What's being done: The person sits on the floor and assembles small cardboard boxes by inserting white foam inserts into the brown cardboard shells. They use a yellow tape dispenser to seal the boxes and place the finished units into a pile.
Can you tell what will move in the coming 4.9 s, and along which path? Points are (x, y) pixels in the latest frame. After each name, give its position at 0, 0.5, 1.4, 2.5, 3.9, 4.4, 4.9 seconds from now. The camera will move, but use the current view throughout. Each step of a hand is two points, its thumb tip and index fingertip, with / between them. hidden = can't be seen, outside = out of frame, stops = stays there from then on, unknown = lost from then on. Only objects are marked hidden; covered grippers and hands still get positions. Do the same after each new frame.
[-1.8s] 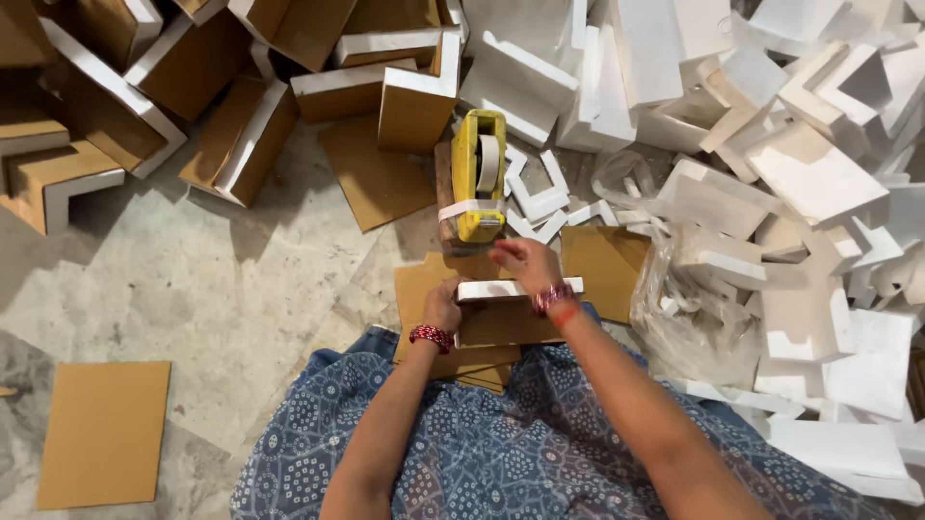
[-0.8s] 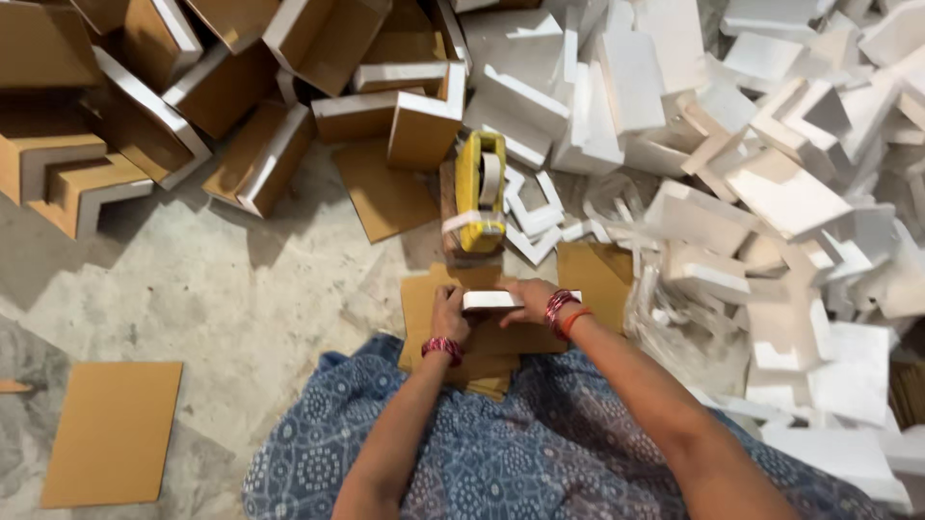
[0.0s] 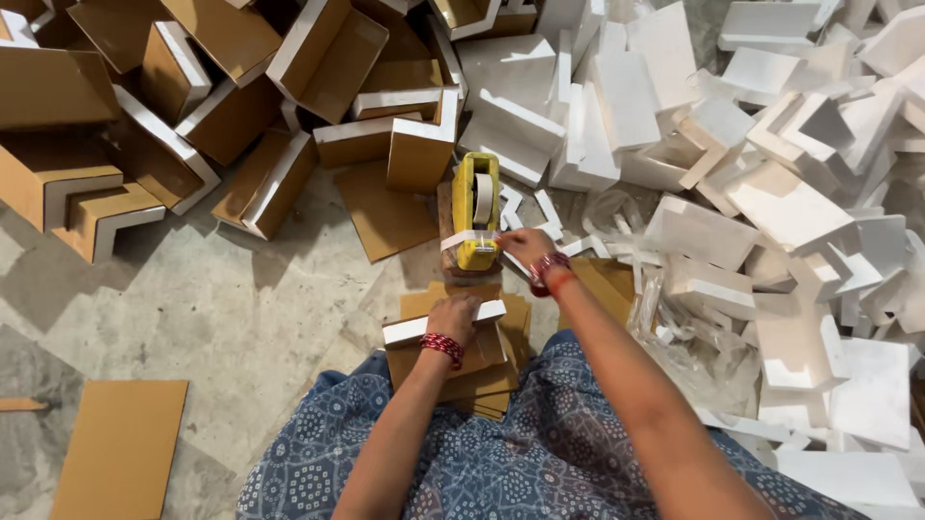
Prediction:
cardboard-covered foam corner piece: (445, 339) (447, 338) (444, 339) (465, 334) (511, 336) (515, 332) (519, 342)
left hand: (472, 319)/(478, 304) (474, 321)/(480, 307) (468, 320)/(476, 313) (424, 317)/(423, 296) (479, 329)/(469, 311) (479, 321)/(473, 304) (486, 341)/(473, 318)
right hand: (496, 241)/(501, 240) (510, 338)/(510, 336) (482, 275)/(481, 278) (498, 310)/(497, 274) (498, 289)/(498, 288) (471, 293)/(476, 289) (493, 302)/(497, 290)

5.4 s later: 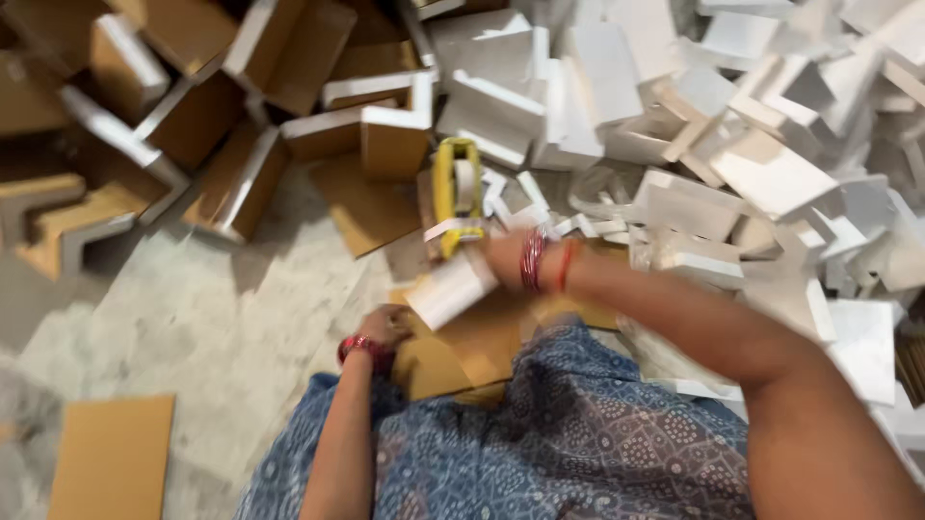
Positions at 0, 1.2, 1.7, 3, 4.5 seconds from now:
white L-shaped foam insert: (694, 108) (564, 275) (557, 286) (432, 346) (465, 400)
large creased cardboard sheet: (448, 354) (448, 354) (476, 311) (409, 302) (417, 372)
left hand: (414, 336)/(409, 307) (421, 325)/(396, 273) (406, 307)/(395, 284) (397, 292)/(396, 282) (434, 373)/(433, 358)
right hand: (528, 259)/(523, 239) (625, 304)/(624, 294) (542, 249)/(535, 244) (474, 336)/(462, 327) (513, 378)/(496, 374)

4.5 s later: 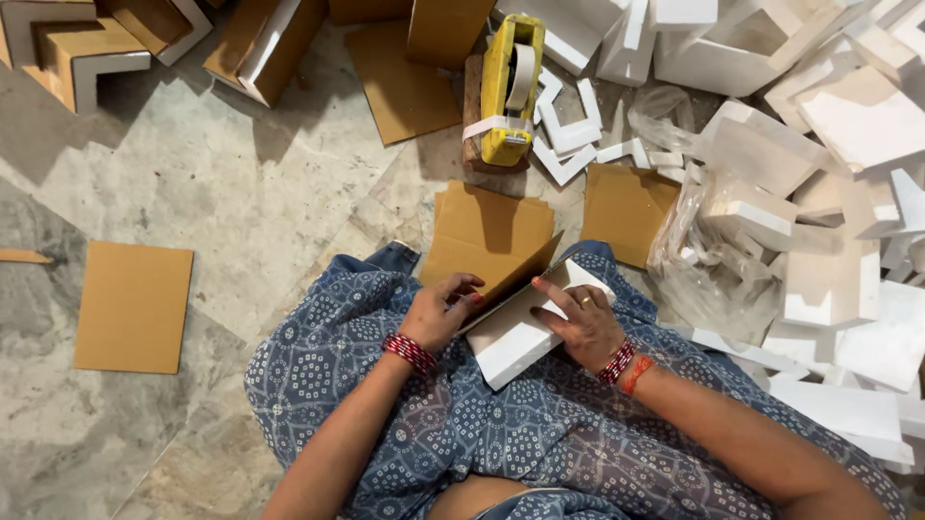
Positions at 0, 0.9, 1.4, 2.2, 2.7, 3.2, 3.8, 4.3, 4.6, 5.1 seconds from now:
white L-shaped foam insert: (532, 325) (531, 289) (486, 272) (501, 243) (498, 243) (493, 241) (487, 229) (482, 231) (485, 223) (481, 218)
large creased cardboard sheet: (506, 282) (476, 236) (475, 233) (497, 269) (497, 272) (493, 270) (483, 286) (485, 266) (489, 266) (485, 258)
small brown cardboard sheet: (626, 212) (626, 212) (626, 212) (629, 210) (638, 224) (574, 265) (483, 265) (491, 256) (496, 250) (489, 247)
left hand: (474, 297)/(475, 282) (428, 221)/(430, 202) (436, 221)/(443, 208) (464, 244)/(475, 211) (467, 243)/(475, 212) (464, 243)/(469, 212) (474, 237)/(472, 213) (461, 235)/(464, 214) stops
right hand: (552, 320)/(535, 312) (564, 282)/(538, 274) (515, 252)/(497, 229) (628, 216)/(641, 179) (683, 215)/(678, 208) (602, 262)/(620, 226) (513, 258)/(511, 262) (498, 230)/(489, 224) (543, 226)/(533, 169) (526, 202)/(518, 176)

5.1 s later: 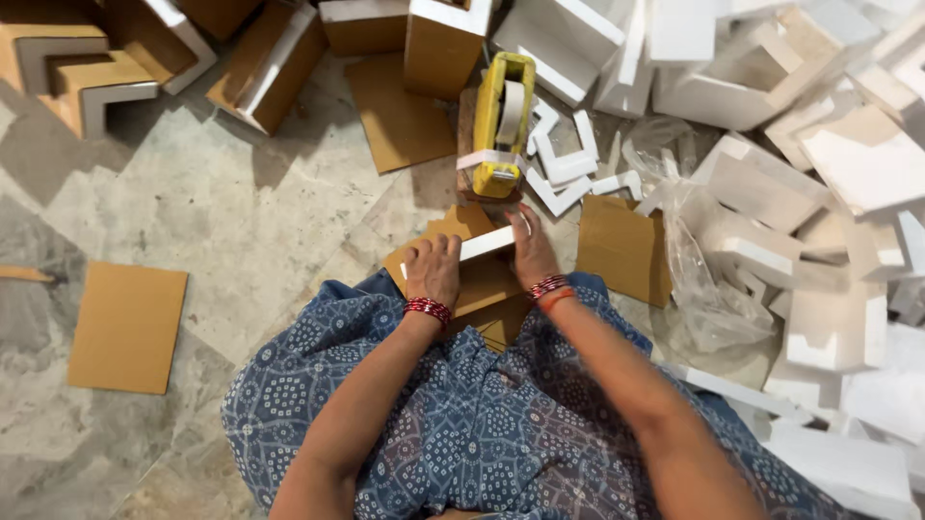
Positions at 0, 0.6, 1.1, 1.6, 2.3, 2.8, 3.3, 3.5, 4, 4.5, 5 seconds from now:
white L-shaped foam insert: (470, 247) (444, 243) (447, 249) (446, 251) (452, 252) (456, 252) (477, 250) (524, 249) (537, 251) stops
large creased cardboard sheet: (474, 286) (444, 270) (445, 277) (444, 279) (452, 282) (456, 281) (474, 283) (520, 282) stops
small brown cardboard sheet: (477, 276) (446, 278) (444, 286) (442, 289) (457, 284) (460, 290) (472, 295) (517, 291) (528, 287) stops
left hand: (448, 263)/(454, 246) (472, 252)/(481, 238) (470, 254)/(480, 240) (474, 259)/(483, 245) (473, 256)/(484, 240) (482, 258)/(486, 245) (432, 254)/(427, 233) (482, 259)/(477, 239) (485, 260)/(487, 233) (492, 259)/(489, 234) (489, 262)/(489, 250)
right hand: (516, 232)/(507, 207) (511, 239)/(504, 220) (521, 212)/(521, 215) (504, 271)/(514, 261) (491, 233)/(493, 230) (517, 234)/(518, 227) (514, 264)/(521, 223) (524, 169)/(532, 169) (500, 283)/(499, 283) (492, 275)/(502, 278) (495, 211)/(496, 217)

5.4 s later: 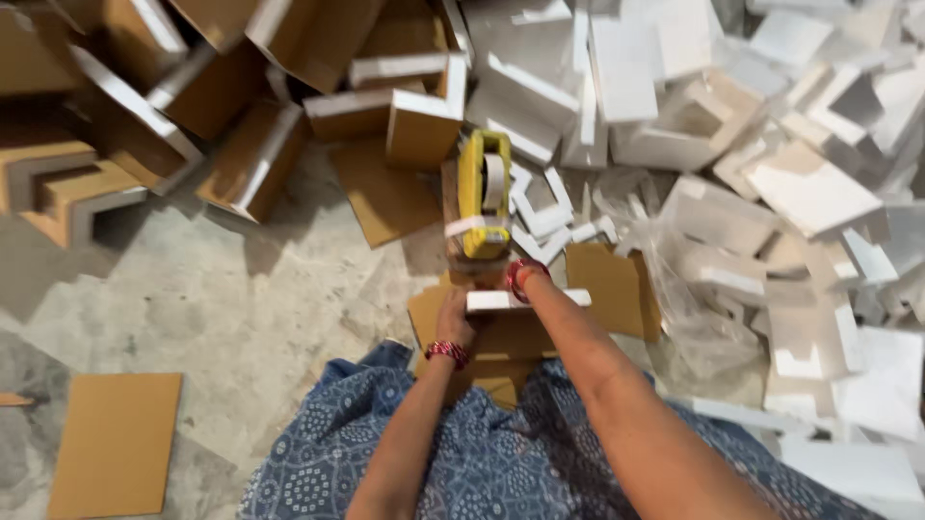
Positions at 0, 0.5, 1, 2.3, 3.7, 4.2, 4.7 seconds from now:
white L-shaped foam insert: (526, 300) (505, 285) (464, 306) (451, 306) (481, 302) (497, 302) (523, 304)
large creased cardboard sheet: (520, 329) (510, 331) (486, 338) (451, 336) (480, 335) (494, 338) (521, 333)
small brown cardboard sheet: (520, 335) (510, 334) (488, 341) (451, 341) (480, 341) (495, 342) (524, 338)
left hand: (488, 311)/(476, 286) (494, 313)/(468, 282) (486, 305)/(483, 277) (473, 316)/(484, 296) (441, 311)/(435, 286) (470, 310)/(462, 284) (468, 308)/(473, 280)
right hand: (496, 287)/(505, 282) (523, 299)/(529, 271) (531, 336)/(536, 336) (527, 280)/(523, 278) (515, 310)/(509, 272) (499, 259)/(505, 262) (481, 322)/(476, 319)

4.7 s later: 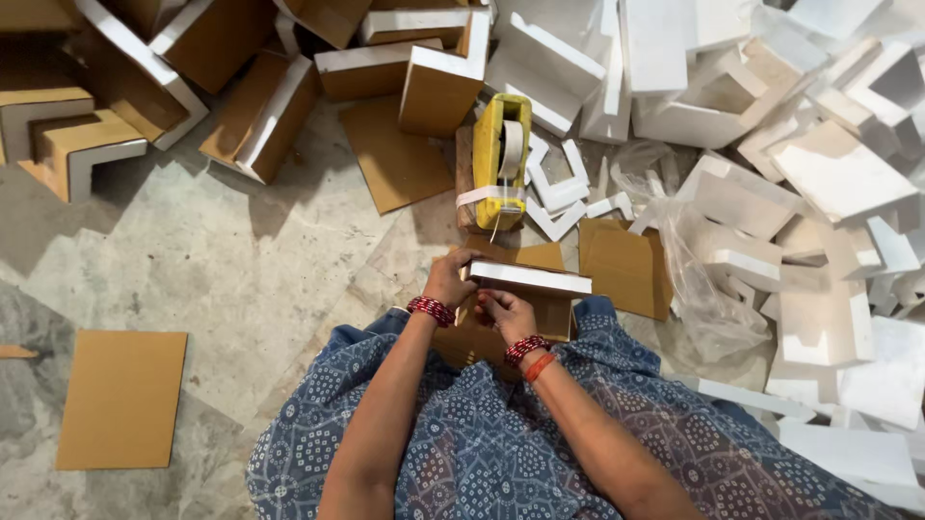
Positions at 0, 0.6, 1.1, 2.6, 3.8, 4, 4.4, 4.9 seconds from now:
white L-shaped foam insert: hidden hidden hidden hidden (620, 241) (566, 314) (576, 268) (475, 353)
large creased cardboard sheet: hidden hidden hidden (482, 303) (482, 303) (474, 314) (463, 286) (464, 294)
left hand: (473, 282)/(478, 254) (483, 287)/(482, 262) (475, 296)/(487, 275) (457, 300)/(443, 257) (408, 325)/(428, 316) (435, 330)/(425, 312) (422, 310)/(409, 300) (412, 285)/(405, 257)
right hand: (485, 297)/(481, 294) (485, 313)/(489, 308) (496, 247)/(492, 245) (704, 209)/(697, 164) (683, 254)/(699, 234) (591, 313)/(598, 285) (627, 274)/(638, 238) (512, 328)/(494, 319)

